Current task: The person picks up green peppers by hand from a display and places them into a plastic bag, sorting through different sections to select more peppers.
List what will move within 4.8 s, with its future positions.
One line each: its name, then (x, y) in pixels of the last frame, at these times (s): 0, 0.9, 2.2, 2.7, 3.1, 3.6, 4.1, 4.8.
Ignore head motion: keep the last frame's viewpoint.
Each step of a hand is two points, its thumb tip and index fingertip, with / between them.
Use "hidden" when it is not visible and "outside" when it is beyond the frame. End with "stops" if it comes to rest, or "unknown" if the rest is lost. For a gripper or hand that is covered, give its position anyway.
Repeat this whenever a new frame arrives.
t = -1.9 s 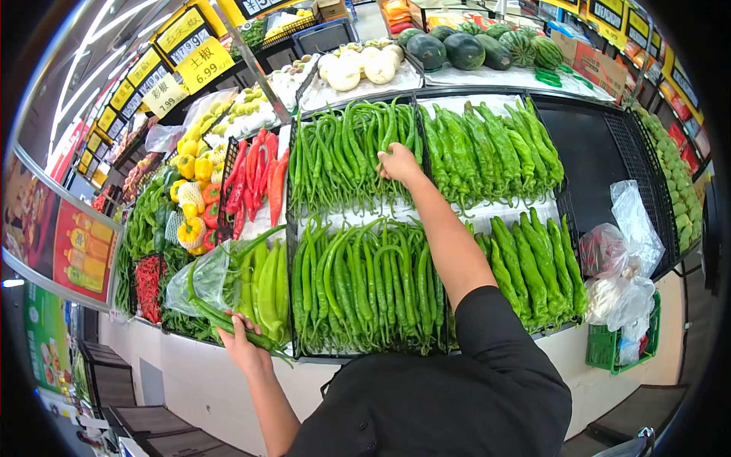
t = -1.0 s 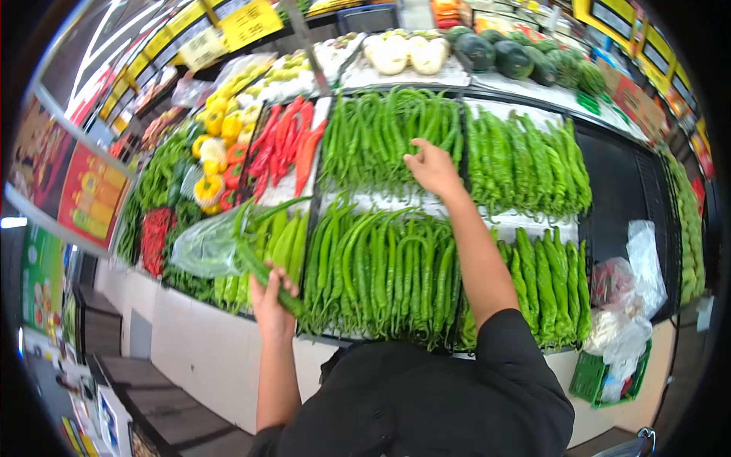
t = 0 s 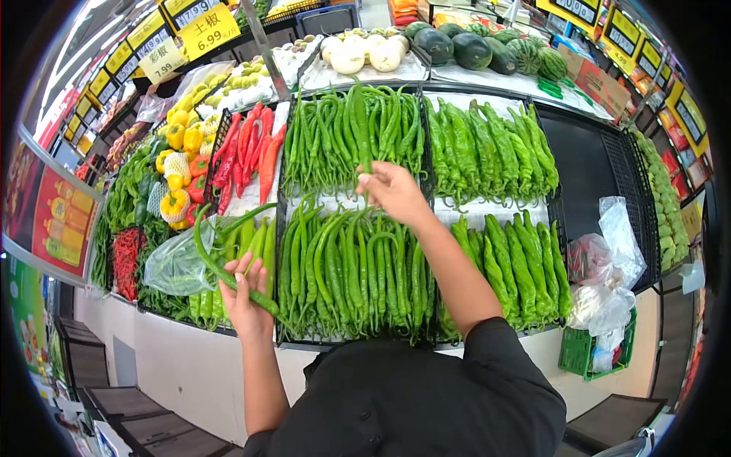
long green pepper: (363, 131) (380, 120) hidden hidden hidden hidden hidden hidden
curved green pepper: (219, 272) (225, 277) (243, 234) (384, 139) (381, 131) (379, 128) hidden hidden
left hand: (237, 273)/(233, 262) (244, 279)/(240, 270) (275, 247)/(262, 227) (272, 281)/(269, 265) (276, 283)/(273, 267) (281, 285)/(279, 269) (265, 294)/(266, 281) (209, 298)/(198, 290)
right hand: (360, 178)/(356, 176) (373, 142)/(386, 129) (295, 289)/(309, 284) (365, 188)/(364, 201) (365, 156)/(365, 171) (361, 154)/(370, 147) (365, 173)/(382, 149) (379, 212)/(388, 180)

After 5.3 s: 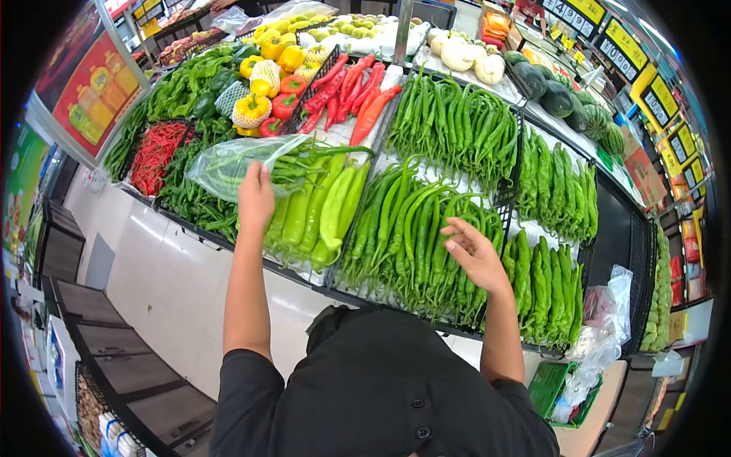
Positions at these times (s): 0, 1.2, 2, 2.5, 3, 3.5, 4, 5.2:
clear plastic bag of green peppers: (246, 167) (239, 191) (249, 193) (250, 188) (252, 182) (251, 188) (258, 190) (266, 200)
slender green pepper: (340, 150) (342, 150) (384, 126) (467, 90) (463, 114) hidden hidden hidden
left hand: (264, 165)/(264, 172) (183, 174)/(194, 183) (198, 173)/(209, 180) (201, 161)/(211, 172) (208, 156)/(218, 167) (209, 161)/(216, 169) (216, 145)/(228, 152) (241, 188)/(252, 194)
right hand: (448, 245)/(448, 223) (320, 145)/(324, 135) (362, 134)/(361, 130) (456, 102)/(453, 93) (464, 136)/(455, 119) (454, 140)/(457, 126) (271, 219)/(263, 190) (480, 177)/(475, 166)

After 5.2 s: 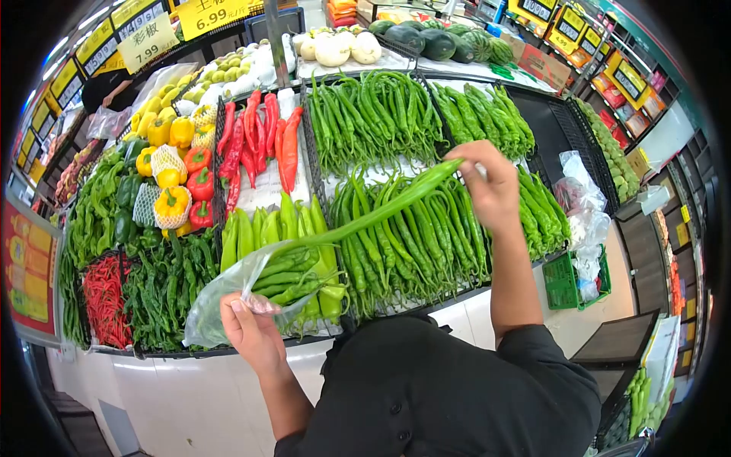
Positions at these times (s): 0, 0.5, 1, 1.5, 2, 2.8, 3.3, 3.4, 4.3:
clear plastic bag of green peppers: (251, 291) (248, 284) (247, 276) (245, 277) (235, 286) (242, 307) (247, 306) (248, 304) (241, 304)
long green pepper: (383, 211) (409, 69) (370, 101) (367, 103) hidden hidden hidden hidden hidden
long curved green pepper: hidden hidden hidden hidden hidden (292, 283) (342, 250) (348, 249) (330, 257)
left hand: (231, 301)/(246, 300) (235, 295)/(248, 294) (236, 284)/(248, 286) (236, 285)/(250, 287) (236, 285)/(250, 291) (261, 315)/(274, 320) (265, 312)/(277, 318) (265, 311)/(278, 316) (284, 313)/(257, 293)
right hand: (459, 162)/(453, 155) (436, 97)/(428, 97) (378, 123)/(380, 123) (374, 138)/(377, 138) (366, 136)/(365, 128) (300, 282)/(300, 274) (395, 223)/(391, 216) (402, 228)/(399, 220) (377, 247)/(371, 232)

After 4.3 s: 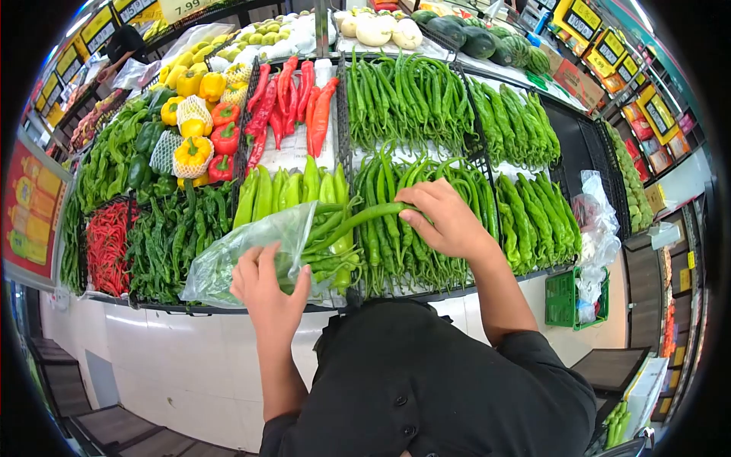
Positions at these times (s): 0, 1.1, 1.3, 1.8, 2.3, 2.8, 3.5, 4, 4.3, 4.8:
long curved green pepper: (356, 219) (431, 193) (444, 108) (402, 68) (383, 82) (383, 84) hidden hidden hidden hidden
long green pepper: hidden hidden hidden hidden hidden hidden (307, 229) (318, 224) (352, 156) (441, 63)
left hand: (297, 272)/(274, 246) (267, 265)/(261, 260) (275, 264)/(267, 262) (278, 262)/(268, 262) (279, 260)/(268, 261) (278, 259)/(267, 262) (272, 265)/(264, 263) (276, 269)/(271, 268) (273, 266)/(272, 263) (273, 261)/(271, 265)
right hand: (405, 217)/(401, 201) (488, 191)/(487, 181) (510, 135)/(495, 140) (425, 89)/(414, 99) (392, 107)/(402, 98) (392, 109)/(398, 102) (332, 227)/(321, 207) (348, 212)/(349, 204) (427, 134)/(422, 125) (436, 92)/(437, 93)

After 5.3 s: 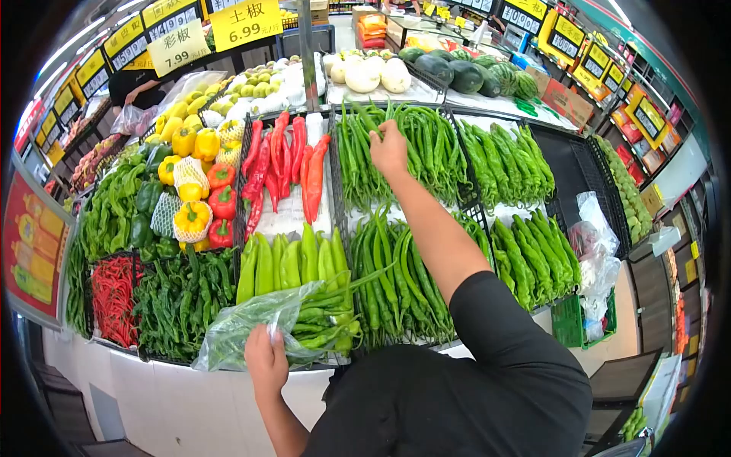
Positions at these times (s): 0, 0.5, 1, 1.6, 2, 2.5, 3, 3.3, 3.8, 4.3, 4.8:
long green pepper: (371, 123) (358, 136) (357, 141) hidden hidden hidden hidden hidden hidden hidden hidden
long green pepper: hidden hidden hidden hidden (323, 301) (330, 285) (454, 189) (398, 145) (352, 129) (352, 136) hidden
left hand: (278, 335)/(275, 338) (277, 331)/(274, 336) (278, 331)/(273, 336) (274, 343)/(276, 331) (275, 342)/(276, 331) (271, 342)/(277, 332) (284, 339)/(285, 330) (285, 330)/(288, 324) (287, 325)/(287, 322) (288, 324)/(288, 321) (277, 333)/(283, 328)
right hand: (372, 133)/(382, 130) (358, 161)/(367, 158) (360, 173)/(364, 168) (328, 316)/(321, 311) (355, 282)/(349, 266) (372, 276)/(365, 270) (450, 218)/(447, 197) (414, 179)/(410, 162) (364, 145)/(366, 140) (359, 159)/(367, 160) (357, 185)/(355, 181)

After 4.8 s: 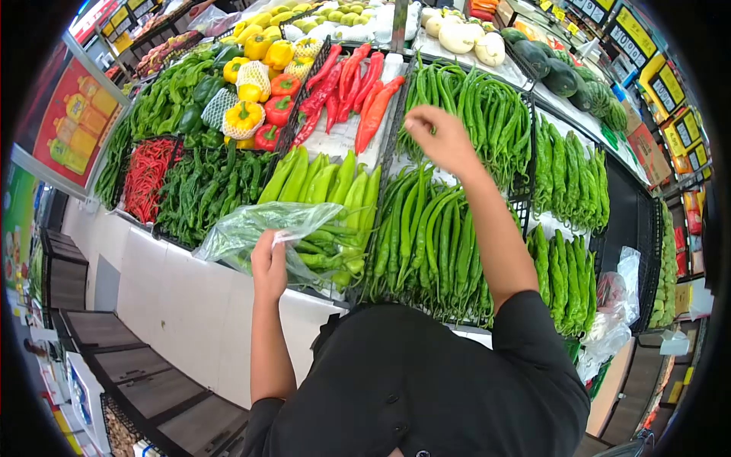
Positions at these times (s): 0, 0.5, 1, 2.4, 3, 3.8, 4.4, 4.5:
clear plastic bag of green peppers: (270, 236) (275, 242) (283, 247) (288, 235) (289, 236) (284, 246) (289, 238) (289, 239)
long green pepper: hidden hidden (336, 222) (474, 102) (465, 108) hidden hidden hidden
long green pepper: hidden hidden hidden hidden hidden (340, 232) (451, 171) (482, 143)
left hand: (280, 242)/(287, 239) (282, 250)/(290, 242) (308, 261)/(304, 246) (318, 258)/(314, 238) (320, 259)/(316, 238) (313, 265)/(309, 251) stops
right hand: (408, 125)/(408, 121) (374, 194)/(365, 175) (365, 215)/(364, 214) (480, 122)/(478, 124) (469, 137)/(473, 131) (366, 241)/(366, 231) (488, 174)/(483, 164) (524, 159)/(523, 149)

